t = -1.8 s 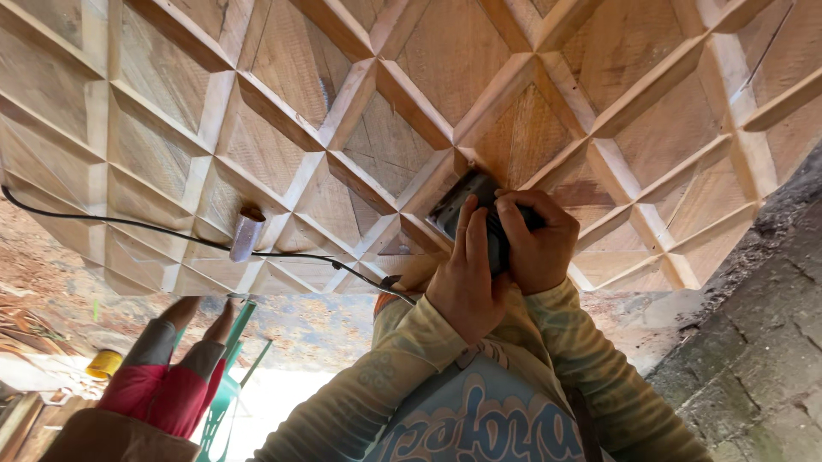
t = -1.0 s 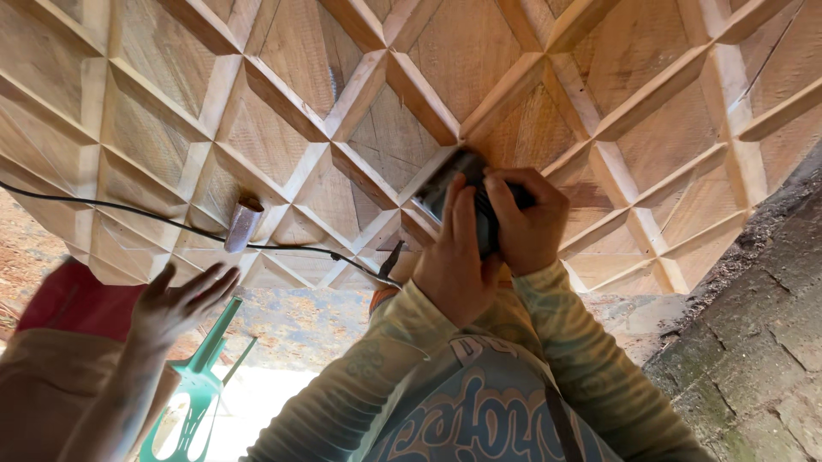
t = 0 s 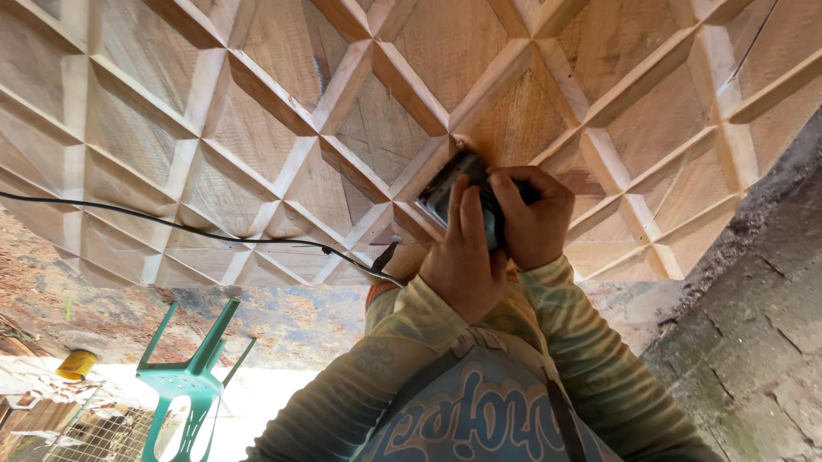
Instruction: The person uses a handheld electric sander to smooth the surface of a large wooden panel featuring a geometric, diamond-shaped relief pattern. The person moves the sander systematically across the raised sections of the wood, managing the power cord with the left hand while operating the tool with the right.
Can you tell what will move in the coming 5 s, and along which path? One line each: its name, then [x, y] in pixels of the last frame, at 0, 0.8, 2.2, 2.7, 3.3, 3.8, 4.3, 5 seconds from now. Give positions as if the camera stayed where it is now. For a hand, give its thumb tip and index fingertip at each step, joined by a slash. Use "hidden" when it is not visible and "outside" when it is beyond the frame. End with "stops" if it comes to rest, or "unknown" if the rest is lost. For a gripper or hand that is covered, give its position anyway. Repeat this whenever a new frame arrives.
black electric palm sander: [467, 198] [476, 207] [461, 181] [456, 174] [461, 168] [496, 206] [480, 204] [482, 230]
left hand: [503, 252]/[468, 183] [513, 264]/[482, 194] [525, 229]/[478, 160] [515, 224]/[470, 153] [506, 213]/[465, 138] [530, 249]/[502, 180] [514, 247]/[484, 178] [505, 286]/[493, 217]
right hand: [497, 172]/[493, 172] [510, 189]/[508, 187] [517, 142]/[511, 146] [510, 133]/[506, 142] [496, 127]/[495, 138] [524, 168]/[520, 177] [507, 167]/[501, 177] [523, 216]/[518, 215]

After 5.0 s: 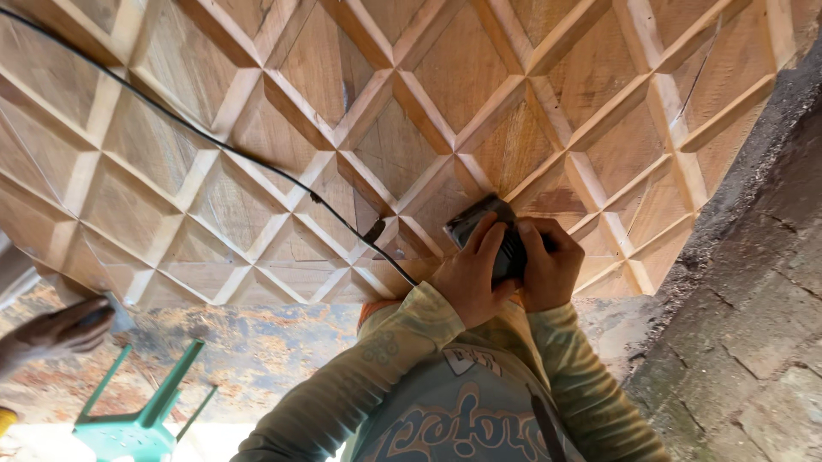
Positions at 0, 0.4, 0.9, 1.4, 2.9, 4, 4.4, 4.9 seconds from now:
black electric palm sander: [491, 236] [508, 221] [500, 207] [499, 202] [489, 186] [489, 186] [495, 198] [495, 197]
left hand: [513, 287]/[501, 223] [508, 277]/[513, 219] [498, 257]/[499, 209] [498, 253]/[497, 207] [489, 236]/[485, 194] [484, 245]/[479, 196] [484, 258]/[481, 208] [480, 254]/[475, 208]
right hand: [527, 222]/[521, 223] [536, 229]/[534, 225] [502, 221]/[503, 210] [495, 214]/[496, 203] [483, 201]/[485, 193] [473, 206]/[477, 199] [469, 215]/[475, 209] [465, 214]/[470, 207]

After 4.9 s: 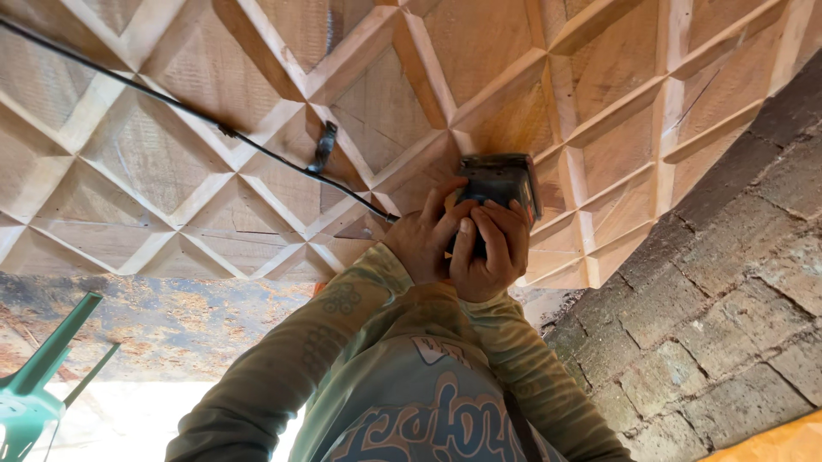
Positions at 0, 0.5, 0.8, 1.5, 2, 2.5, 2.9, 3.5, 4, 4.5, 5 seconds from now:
black electric palm sander: [497, 194] [569, 153] [614, 135] [616, 83] [615, 97] [611, 113] [610, 98] [632, 72] [644, 147] [629, 158] [630, 98]
left hand: [464, 250]/[468, 201] [526, 219]/[552, 164] [568, 205]/[600, 136] [572, 172]/[589, 97] [569, 170]/[585, 107] [570, 183]/[588, 122] [568, 170]/[588, 107] [576, 138]/[588, 56] [584, 200]/[596, 141] [572, 208]/[589, 160] [567, 155]/[585, 100]
right hand: [467, 212]/[473, 204] [569, 184]/[574, 174] [619, 153]/[622, 144] [609, 110]/[617, 100] [602, 120]/[609, 111] [602, 134]/[608, 127] [600, 117]/[607, 110] [587, 80]/[603, 79] [616, 165]/[633, 158] [611, 174]/[621, 168] [597, 111]/[607, 106]

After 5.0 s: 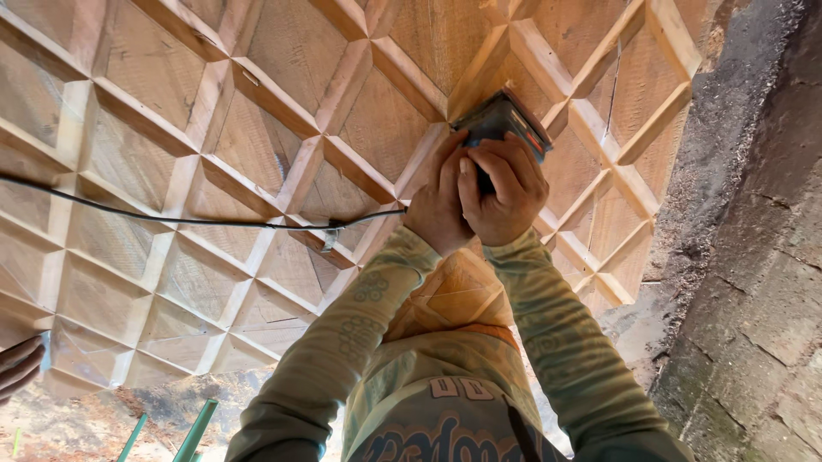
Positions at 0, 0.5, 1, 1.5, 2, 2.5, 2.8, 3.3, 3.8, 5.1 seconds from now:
black electric palm sander: [501, 136] [517, 161] [489, 128] [499, 140] [501, 128] [554, 188] [532, 155] [574, 205] [574, 204] [542, 181]
left hand: [486, 192]/[472, 148] [505, 222]/[497, 172] [482, 190]/[468, 135] [494, 210]/[482, 151] [481, 186]/[456, 125] [521, 240]/[508, 188] [508, 212]/[491, 160] [543, 260]/[540, 209] [554, 262]/[552, 212] [535, 251]/[531, 196]
right hand: [467, 158]/[472, 152] [499, 182]/[503, 174] [466, 146]/[472, 141] [482, 159]/[487, 152] [451, 142]/[464, 139] [520, 209]/[531, 200] [494, 176]/[502, 170] [548, 224]/[558, 217] [565, 223]/[569, 217] [541, 203]/[542, 197]

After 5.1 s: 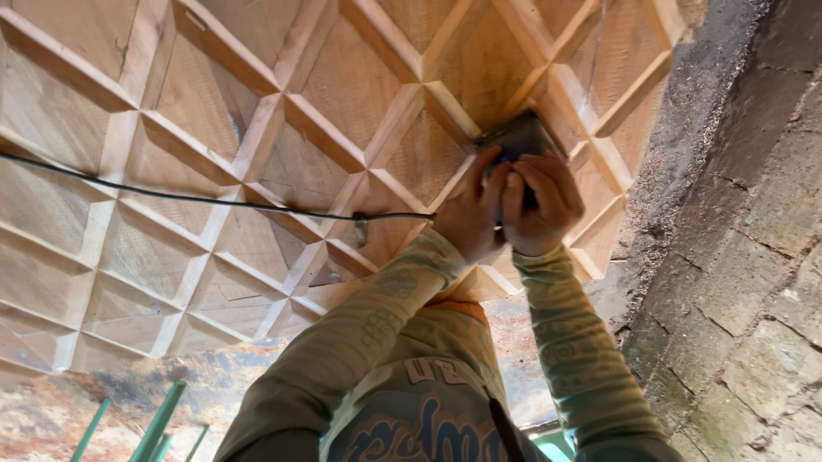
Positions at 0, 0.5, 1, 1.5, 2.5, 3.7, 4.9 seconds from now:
black electric palm sander: [518, 151] [558, 186] [554, 180] [554, 175] [511, 133] [480, 121] [449, 154]
left hand: [508, 226]/[507, 168] [523, 241]/[530, 202] [525, 235]/[533, 200] [516, 224]/[521, 184] [481, 194]/[476, 142] [481, 169]/[473, 115] [296, 174]/[256, 154]
right hand: [516, 173]/[517, 167] [534, 207]/[544, 200] [539, 203]/[547, 194] [520, 193]/[533, 186] [480, 155]/[490, 146] [479, 162]/[487, 105] [469, 167]/[478, 109]

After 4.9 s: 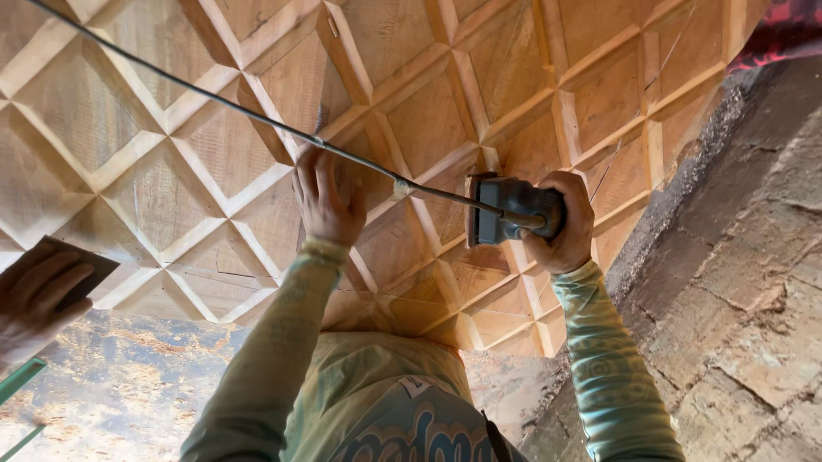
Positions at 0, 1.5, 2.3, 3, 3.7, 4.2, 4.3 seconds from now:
black electric palm sander: [509, 209] [497, 219] [519, 247] [525, 244] [484, 307] [666, 301] [679, 272]
black power cord: [276, 124] [276, 124] [276, 124] [276, 124] [276, 124] [383, 175] [390, 206]
left hand: [357, 180]/[333, 151] [366, 131]/[339, 97] [378, 188]/[358, 159] [552, 281]/[557, 213] [498, 321]/[524, 213] [243, 61]/[258, 48] [283, 79]/[295, 76]
right hand: [521, 225]/[546, 184] [515, 243]/[510, 218] [538, 236]/[559, 214] [555, 205]/[554, 190] [503, 321]/[490, 290] [699, 326]/[720, 283] [716, 300]/[740, 265]

